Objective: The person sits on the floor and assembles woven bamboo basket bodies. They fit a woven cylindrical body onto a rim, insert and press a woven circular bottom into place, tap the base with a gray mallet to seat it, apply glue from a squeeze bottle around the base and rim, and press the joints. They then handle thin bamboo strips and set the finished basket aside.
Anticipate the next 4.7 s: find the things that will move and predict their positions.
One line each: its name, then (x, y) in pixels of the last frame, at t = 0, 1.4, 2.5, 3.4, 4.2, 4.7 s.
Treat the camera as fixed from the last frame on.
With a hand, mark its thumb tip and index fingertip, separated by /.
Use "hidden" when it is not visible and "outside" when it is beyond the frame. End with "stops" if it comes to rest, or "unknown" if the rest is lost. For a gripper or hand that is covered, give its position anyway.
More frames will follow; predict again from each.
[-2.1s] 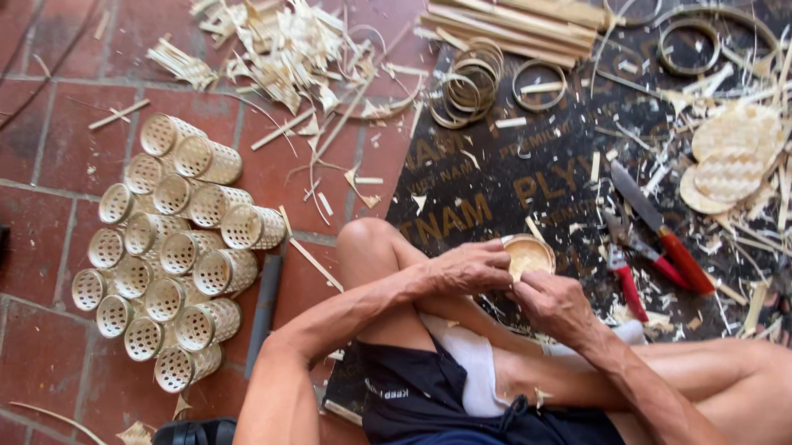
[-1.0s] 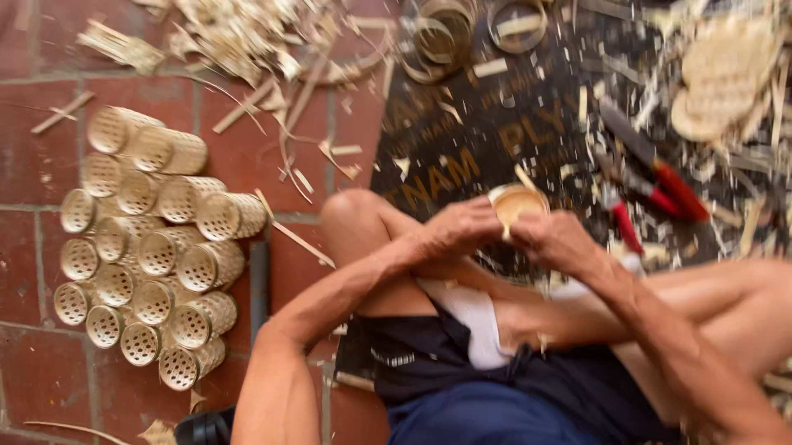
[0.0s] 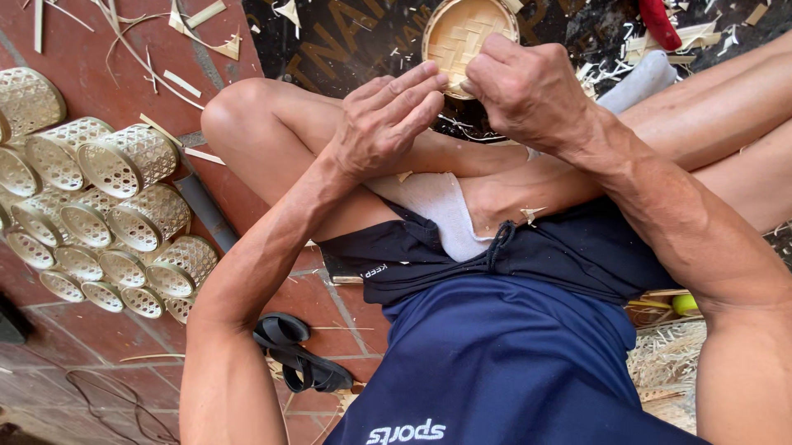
woven bamboo basket: (469, 44) (467, 50) (466, 56) (471, 60) (466, 58) (463, 64)
left hand: (426, 110)/(434, 96) (475, 94)/(468, 87) (465, 118)/(469, 102) (468, 111)/(461, 112) (466, 115)/(464, 107) (461, 136)/(466, 119)
right hand: (472, 81)/(486, 85) (489, 81)/(491, 68) (497, 79)/(503, 74) (483, 113)/(500, 109) (481, 111)/(499, 110) (494, 129)/(497, 120)

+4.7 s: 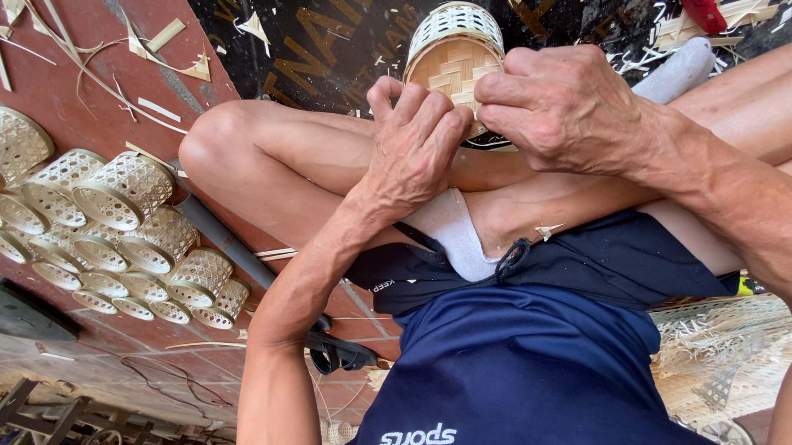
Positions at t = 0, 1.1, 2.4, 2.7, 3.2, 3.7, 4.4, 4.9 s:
woven bamboo basket: (455, 64) (462, 68) outside (425, 1) (424, 18) (424, 18) (466, 37) (463, 24)
gray pipe mallet: (228, 242) (228, 242) (228, 242) (228, 242) (206, 223) (605, 121) (425, 87) (227, 123)
left hand: (462, 132)/(467, 115) (460, 134)/(471, 117) (415, 22)/(397, 4) (383, 63)/(361, 41) (229, 208)/(209, 216) (470, 100)/outside (494, 116)/(413, 25) (476, 102)/(406, 0)
right hand: (500, 123)/(503, 115) (512, 124)/(497, 112) outside outside outside outside/(731, 266) (463, 208)/(460, 157) (245, 140)/(258, 119)

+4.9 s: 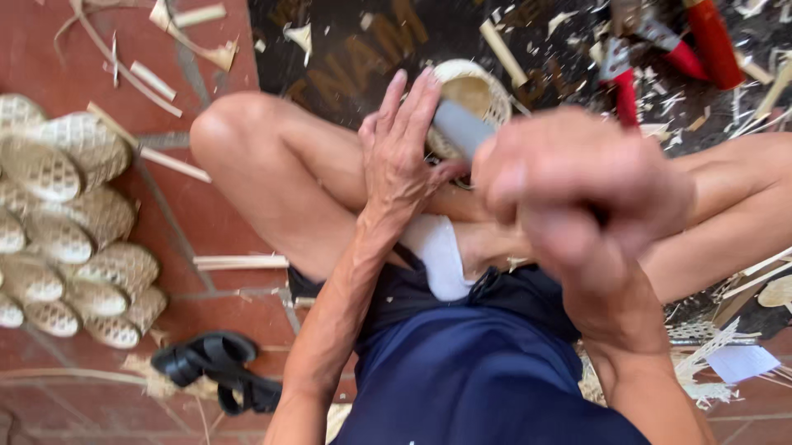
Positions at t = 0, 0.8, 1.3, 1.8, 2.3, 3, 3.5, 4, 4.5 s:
woven bamboo basket: (467, 109) (462, 64) (486, 93) (487, 92) (492, 100) (504, 100) (504, 107) (518, 113) (521, 110)
gray pipe mallet: (470, 136) (569, 177) (494, 130) (512, 140) (539, 130) (581, 136) (551, 124) (583, 149) (563, 133)
left hand: (460, 166)/(436, 81) (490, 129)/(426, 43) (491, 144)/(441, 64) (473, 147)/(455, 51) (498, 155)/(458, 85) (509, 167)/(466, 71) (520, 162)/(472, 85) (531, 168)/(491, 71) (524, 171)/(508, 63)
right hand: (476, 147)/(459, 138) (650, 277)/(621, 254) (582, 150)/(549, 105) (633, 141)/(602, 95) (636, 169)/(606, 129) (692, 190)/(691, 132) (653, 188)/(640, 133) (706, 218)/(705, 163) (658, 194)/(631, 122)

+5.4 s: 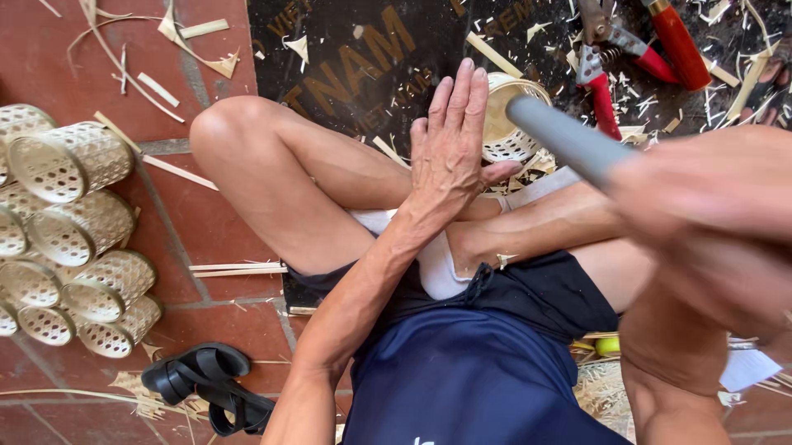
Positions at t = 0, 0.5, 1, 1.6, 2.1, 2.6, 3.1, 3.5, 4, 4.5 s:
woven bamboo basket: (510, 117) (435, 111) (427, 137) (452, 146) (466, 256) (443, 272) (431, 271) (439, 263) (442, 273) (442, 269)
gray pipe mallet: (582, 146) outside (403, 149) stops
left hand: (513, 171)/(477, 76) (335, 157)/(405, 70) (337, 151)/(432, 116) (362, 177)/(439, 115) (402, 255)/(423, 197) (436, 255)/(425, 250) (420, 256)/(410, 249) (409, 290)/(402, 252) (445, 269)/(440, 259) (427, 255)/(419, 243)
right hand: (638, 189)/(620, 166) outside (560, 26)/(564, 26) (533, 214)/(555, 172) (510, 211)/(505, 198) (462, 247)/(478, 249) (456, 252)/(461, 245) (479, 241)/(468, 228) (465, 261)/(476, 256) (474, 250)/(467, 237)

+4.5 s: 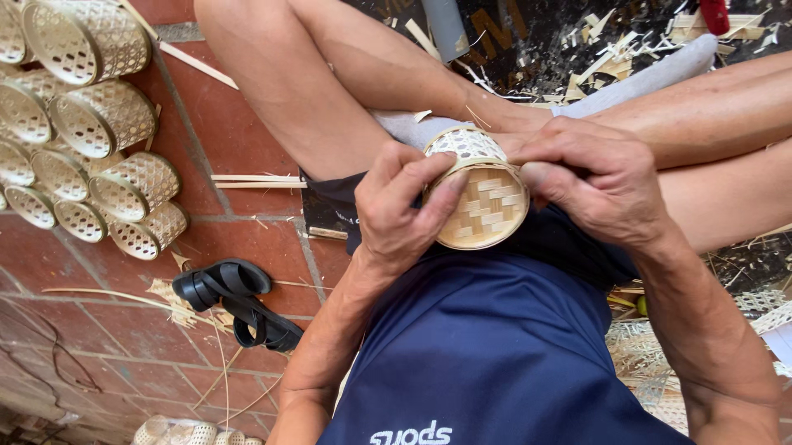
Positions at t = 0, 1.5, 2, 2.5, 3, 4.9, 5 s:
woven bamboo basket: (476, 188) (519, 168) (531, 178) (506, 126) (541, 213) (618, 67) (613, 103)
left hand: (460, 171)/(451, 154) (504, 258)/(491, 98) (513, 259)/(507, 100) (414, 106)/(510, 89) (440, 164)/(536, 141) (457, 126)/outside (461, 141)/(566, 4)
right hand: (518, 167)/(511, 149) (525, 240)/(573, 92) (554, 257)/(558, 99) (584, 132)/(603, 95) (635, 184)/(657, 158) outside outside

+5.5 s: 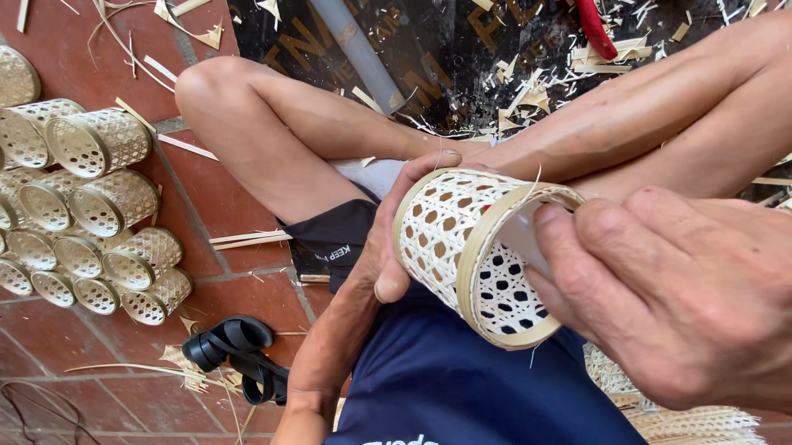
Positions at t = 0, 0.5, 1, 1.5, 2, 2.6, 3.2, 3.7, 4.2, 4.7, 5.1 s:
woven bamboo basket: (486, 253) (458, 266) (442, 271) (443, 276) (444, 247) (468, 283) (459, 262) (486, 276) (485, 275) (436, 214) (203, 139)
glue bottle with red nozzle: (530, 237) (508, 249) (515, 279) (511, 284) (490, 289) (470, 255) (496, 256) (515, 257) (505, 244) (678, 196) hidden
left hand: (379, 296)/(454, 155) (374, 326)/(421, 162) (404, 345)/(382, 159) (379, 339)/(390, 166) (309, 319)/(350, 154) (387, 251)/(496, 194) (340, 240)/(465, 163) (379, 227)/(485, 200) (386, 245)/(486, 207) (330, 233)/(418, 146) (167, 234)/(205, 129)
right hand: (555, 267)/(561, 210) (546, 270)/(543, 223) (529, 292)/(527, 249) (547, 301)/(530, 256) (494, 319)/(464, 264) (503, 294)/(486, 241) (510, 329)/(482, 264) (536, 314)/(524, 255) (547, 289)/(531, 244) (576, 209)/(572, 165) (590, 34)/(566, 20)

